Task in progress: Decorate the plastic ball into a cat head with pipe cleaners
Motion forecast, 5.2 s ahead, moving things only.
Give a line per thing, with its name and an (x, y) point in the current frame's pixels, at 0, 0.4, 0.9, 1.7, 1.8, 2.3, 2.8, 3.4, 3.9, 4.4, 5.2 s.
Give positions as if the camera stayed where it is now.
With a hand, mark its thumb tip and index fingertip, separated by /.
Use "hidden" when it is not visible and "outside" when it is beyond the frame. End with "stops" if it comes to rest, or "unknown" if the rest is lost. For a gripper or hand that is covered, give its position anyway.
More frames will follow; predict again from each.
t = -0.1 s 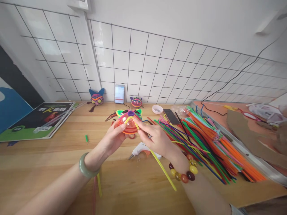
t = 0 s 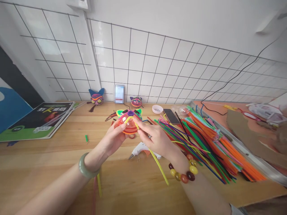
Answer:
plastic ball cat head with green ears: (129, 122) (128, 122) (126, 119) (126, 118) (126, 119) (126, 119) (127, 119) (126, 118) (124, 117) stops
long bent yellow pipe cleaner: (152, 152) (149, 149) (147, 145) (146, 144) (146, 145) (146, 148) (145, 149) (146, 149) (146, 149) (146, 150) (147, 152)
left hand: (128, 123)/(133, 119) (129, 124)/(133, 120) (130, 127)/(127, 119) (127, 125)/(126, 115) (127, 125)/(126, 116) (128, 126)/(128, 117) (127, 128)/(129, 118) (127, 130)/(128, 118) (127, 130)/(124, 115) (127, 130)/(121, 110) (128, 130)/(122, 112)

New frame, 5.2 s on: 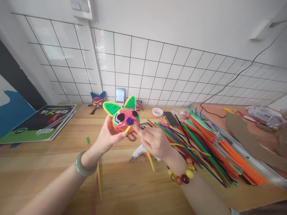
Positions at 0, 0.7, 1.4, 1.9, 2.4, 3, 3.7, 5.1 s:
plastic ball cat head with green ears: (125, 119) (127, 119) (127, 120) (127, 120) (127, 120) (126, 119) (130, 127) (128, 121)
long bent yellow pipe cleaner: (148, 153) (147, 152) (147, 150) (147, 151) (146, 151) (146, 149) (145, 153) (144, 147)
left hand: (129, 132)/(123, 114) (128, 131)/(125, 116) (129, 131)/(126, 117) (129, 130)/(126, 116) (129, 131)/(126, 117) (130, 132)/(125, 117) (131, 147)/(126, 118) (129, 136)/(126, 118)
right hand: (141, 135)/(131, 123) (141, 134)/(132, 122) (141, 133)/(133, 122) (141, 133)/(132, 122) (141, 133)/(132, 122) (142, 133)/(133, 123) (143, 141)/(134, 143) (138, 135)/(131, 128)

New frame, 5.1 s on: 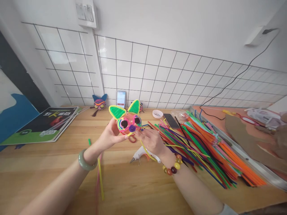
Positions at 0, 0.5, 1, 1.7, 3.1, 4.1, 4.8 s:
left hand: (130, 137)/(127, 120) (130, 137)/(127, 119) (130, 137)/(127, 120) (130, 130)/(129, 119) (130, 132)/(128, 118) (130, 131)/(128, 118) (131, 129)/(133, 122)
right hand: (139, 136)/(132, 130) (139, 135)/(133, 130) (140, 135)/(134, 129) (140, 134)/(134, 124) (141, 135)/(133, 125) (141, 134)/(133, 124) (141, 134)/(133, 122)

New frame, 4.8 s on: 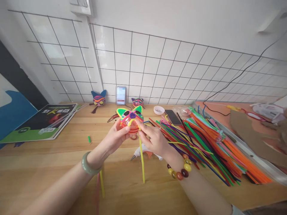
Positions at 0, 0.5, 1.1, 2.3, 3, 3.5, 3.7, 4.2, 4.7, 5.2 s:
plastic ball cat head with green ears: (131, 120) (131, 123) (131, 123) (127, 119) (121, 116) (120, 115) (123, 116) (127, 119) (131, 122) (133, 123)
long bent yellow pipe cleaner: (141, 149) (143, 151) (145, 152) (148, 141) (148, 168) (144, 175) stops
white hot glue gun: (144, 149) (144, 149) (144, 149) (144, 149) (144, 149) (146, 148) (144, 149) (155, 137) (156, 142) (156, 143)
left hand: (131, 126)/(133, 119) (132, 125)/(134, 120) (132, 124)/(134, 120) (129, 122)/(128, 116) (120, 116)/(121, 113) (119, 116)/(121, 112) (119, 117)/(121, 113) (123, 116)/(127, 115) (131, 121)/(135, 120) (133, 123)/(134, 120)
right hand: (141, 131)/(134, 119) (140, 132)/(133, 119) (141, 131)/(133, 119) (144, 129)/(138, 118) (139, 148)/(136, 148) (152, 149)/(154, 153) (146, 147)/(150, 153) (159, 139)/(158, 142) (154, 148)/(152, 144) (154, 149)/(152, 141)

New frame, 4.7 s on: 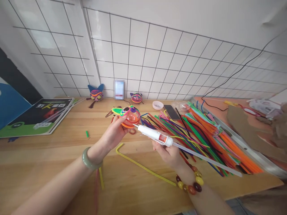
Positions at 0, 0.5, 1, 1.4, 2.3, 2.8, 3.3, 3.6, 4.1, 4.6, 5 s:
plastic ball cat head with green ears: (130, 116) (132, 118) (132, 117) (132, 117) (133, 118) (133, 119) (132, 119) (132, 119) (130, 117) (124, 113) (123, 112)
long bent yellow pipe cleaner: (143, 168) (143, 168) (143, 168) (143, 168) (143, 168) (143, 168) (143, 168) (143, 168) (143, 168) (143, 168) (117, 158)
white hot glue gun: (156, 136) (156, 137) (156, 136) (156, 136) (156, 136) (157, 136) (157, 136) (157, 136) (165, 126) (149, 135) (144, 139)
left hand: (130, 115)/(134, 114) (132, 118)/(133, 114) (133, 118)/(133, 114) (133, 118)/(132, 113) (132, 118)/(133, 115) (132, 118)/(132, 117) (132, 118)/(132, 117) (132, 118)/(131, 117) (129, 115)/(131, 114) (122, 110)/(121, 110) (121, 110)/(120, 110)
right hand: (152, 142)/(150, 138) (153, 143)/(151, 135) (153, 143)/(151, 136) (153, 143)/(151, 135) (154, 142)/(153, 136) (153, 142)/(153, 137) (154, 142)/(153, 138) (155, 141)/(153, 138) (164, 129)/(158, 134) (150, 136)/(153, 139) (127, 159)/(125, 159)

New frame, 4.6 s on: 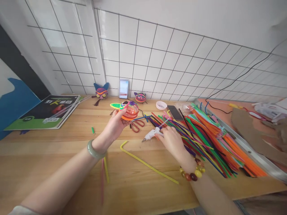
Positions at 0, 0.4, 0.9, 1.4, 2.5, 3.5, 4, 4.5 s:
plastic ball cat head with green ears: (129, 110) (129, 109) (131, 111) (134, 114) (136, 114) stops
long bent yellow pipe cleaner: (145, 164) (122, 153) (148, 126) (154, 119) (154, 120) (153, 118) (151, 115) (150, 116)
left hand: (128, 108)/(127, 108) (128, 107)/(126, 108) (129, 108)/(131, 108) (133, 110)/(138, 109) (136, 112)/(141, 111) (137, 114)/(140, 111) stops
right hand: (154, 135)/(156, 138) (131, 156)/(128, 156) (143, 121)/(138, 128) (150, 113)/(145, 121) (149, 113)/(144, 120) (148, 113)/(146, 117) (150, 117)/(144, 112) (149, 118)/(143, 112)

